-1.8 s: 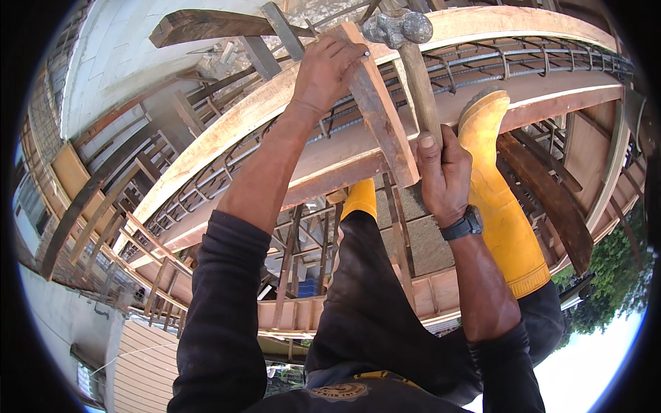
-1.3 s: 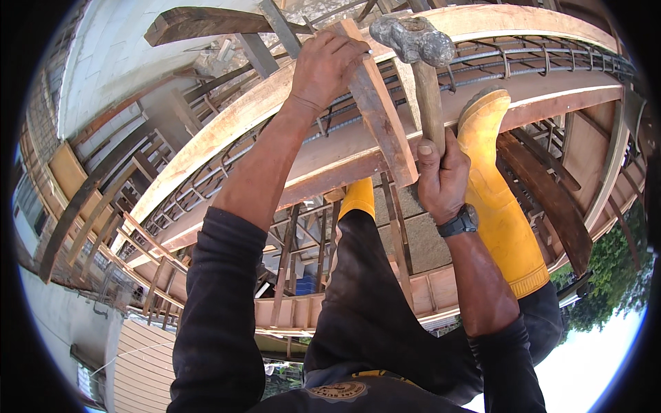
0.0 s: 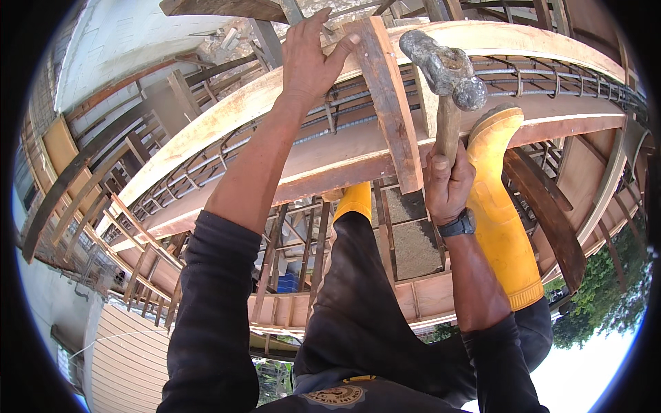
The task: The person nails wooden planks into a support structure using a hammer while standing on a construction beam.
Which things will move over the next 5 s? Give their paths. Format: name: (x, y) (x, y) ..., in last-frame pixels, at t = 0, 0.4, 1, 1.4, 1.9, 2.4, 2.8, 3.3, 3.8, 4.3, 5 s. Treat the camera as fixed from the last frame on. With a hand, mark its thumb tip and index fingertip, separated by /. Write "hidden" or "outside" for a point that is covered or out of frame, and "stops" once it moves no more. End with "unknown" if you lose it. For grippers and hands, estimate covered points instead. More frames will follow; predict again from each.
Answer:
hammer with wooden handle: (448, 108) (454, 89) (429, 88) (479, 86) (499, 112) (476, 68) (497, 86) (472, 63) (521, 96) (457, 62) (484, 57)
left hand: (358, 43)/(330, 13) (379, 29)/(342, 24) (373, 25)/(346, 34) (377, 24)/(342, 37) (379, 37)/(348, 39) (386, 32)/(346, 42) (384, 34)/(343, 40) (389, 32)/(349, 38) (387, 33)/(346, 40) (380, 33)/(337, 38) (382, 35)/(342, 42)
right hand: (435, 157)/(430, 148) (443, 136)/(442, 139) (430, 133)/(441, 139) (474, 134)/(468, 132) (510, 118)/(507, 83) (498, 89)/(508, 68) (512, 98)/(514, 71) (491, 77)/(506, 68) (518, 103)/(514, 78) (477, 70)/(497, 70) (497, 68)/(497, 73)

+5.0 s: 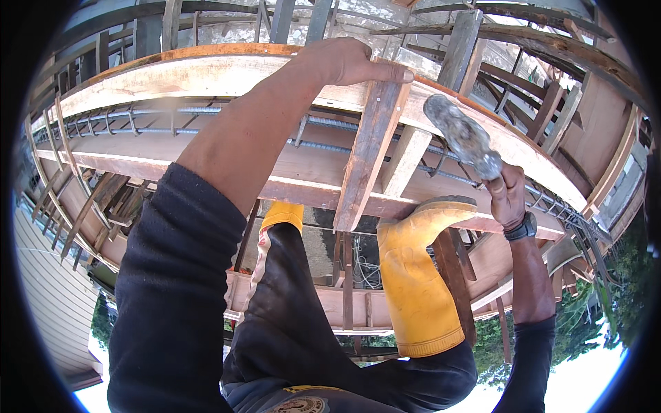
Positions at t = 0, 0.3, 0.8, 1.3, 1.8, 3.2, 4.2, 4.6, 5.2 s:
hammer with wooden handle: (481, 160) (510, 187) (479, 330) (486, 318) (476, 304) (441, 398) (490, 353) (506, 320) (506, 308)
short pale wooden block: (406, 161) (406, 161) (378, 123) (499, 230) hidden hidden (612, 257) (560, 216) (553, 211)
left hand: (407, 83)/(359, 59) (398, 80)/(361, 39) (392, 135)/(368, 117) (502, 228)/(512, 169) unknown
right hand: (488, 182)/(480, 174) (507, 219)/(512, 224) (459, 346)/(464, 340) (459, 331)/(470, 327) (447, 326)/(460, 318) outside (491, 374)/(476, 375) (513, 329)/(503, 329) (513, 321)/(502, 319)

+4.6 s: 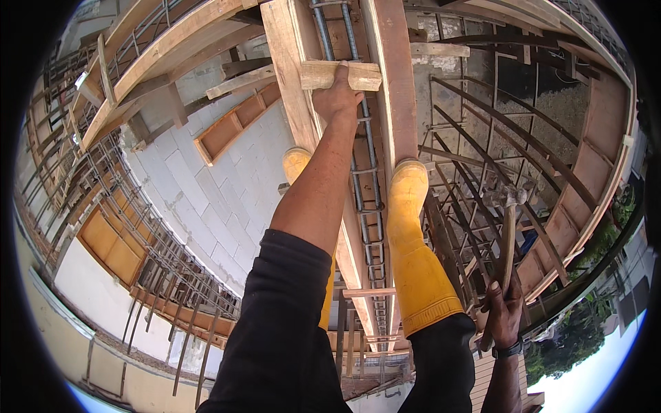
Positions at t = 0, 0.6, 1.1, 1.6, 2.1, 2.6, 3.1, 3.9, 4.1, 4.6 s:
hammer with wooden handle: (506, 251) (500, 227) (490, 164) (465, 138) (437, 61) (431, 74) (439, 75) (431, 69) (425, 67) (408, 58)
short pale wooden block: (341, 76) (348, 89) (355, 87) (346, 82) (187, 36) outside outside outside (179, 7) (297, 31)
left hand: (343, 62)/(336, 78) (348, 73)/(343, 86) (354, 71)/(343, 86) (346, 67)/(343, 72) (214, 15)/(173, 28) outside (215, 0)/outside (213, 3)/outside (199, 4)/(178, 3) (300, 55)/(300, 31)
right hand: (495, 281)/(494, 278) (492, 265)/(492, 262) (487, 209)/(486, 209) (459, 171)/(463, 181) (419, 67)/(427, 80) (410, 73)/(424, 85) (415, 79)/(429, 92) (410, 74)/(425, 90) (407, 74)/(422, 88) (383, 75)/(394, 82)

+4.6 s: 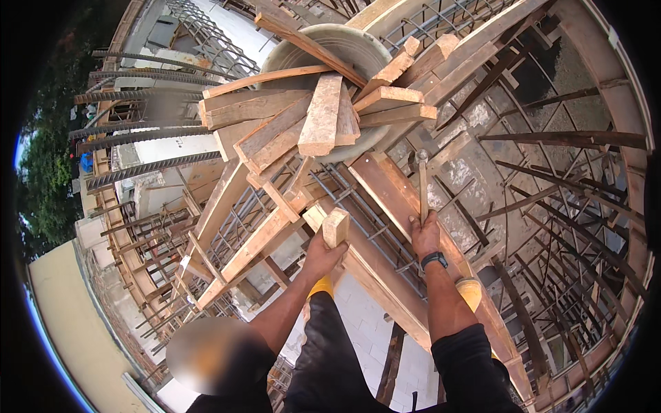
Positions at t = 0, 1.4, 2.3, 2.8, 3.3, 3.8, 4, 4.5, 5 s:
hammer with wooden handle: (423, 191) (461, 219) (406, 244) (405, 242) (434, 235) (359, 283) (377, 256) (388, 254) (386, 272)
short pale wooden block: (336, 227) (371, 219) (377, 224) (377, 221) (378, 220) (374, 221) (377, 220) (373, 217) (371, 227)
left hand: (345, 245)/(338, 224) (371, 233)/(368, 218) (374, 236)/(370, 219) (377, 236)/(373, 220) (377, 234)/(374, 218) (373, 233)/(368, 209) (373, 232)/(367, 203) (376, 234)/(368, 206) (351, 230)/(355, 225)
right hand: (412, 218)/(424, 216) (457, 240)/(445, 257) (399, 263)/(399, 281) (413, 258)/(411, 272) (421, 256)/(412, 271) (379, 298)/(394, 290) (382, 288)/(395, 283) (377, 281)/(383, 284) (373, 287)/(376, 290)

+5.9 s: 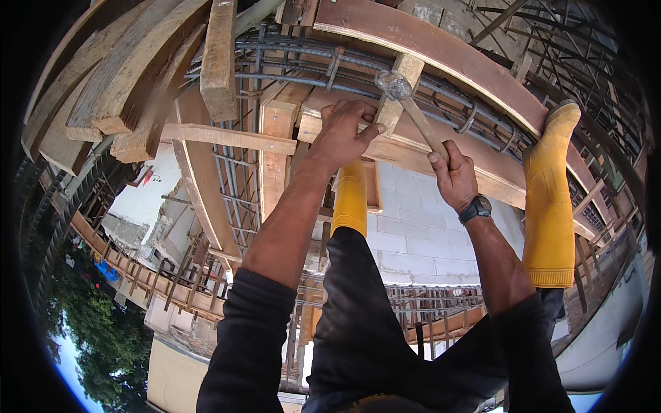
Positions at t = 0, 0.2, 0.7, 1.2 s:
hammer with wooden handle: (416, 117) (422, 125) (425, 142) (429, 149)
right hand: (429, 156)/(438, 157) (429, 159)/(438, 159) (436, 179)/(432, 188) (448, 153)/(413, 176)

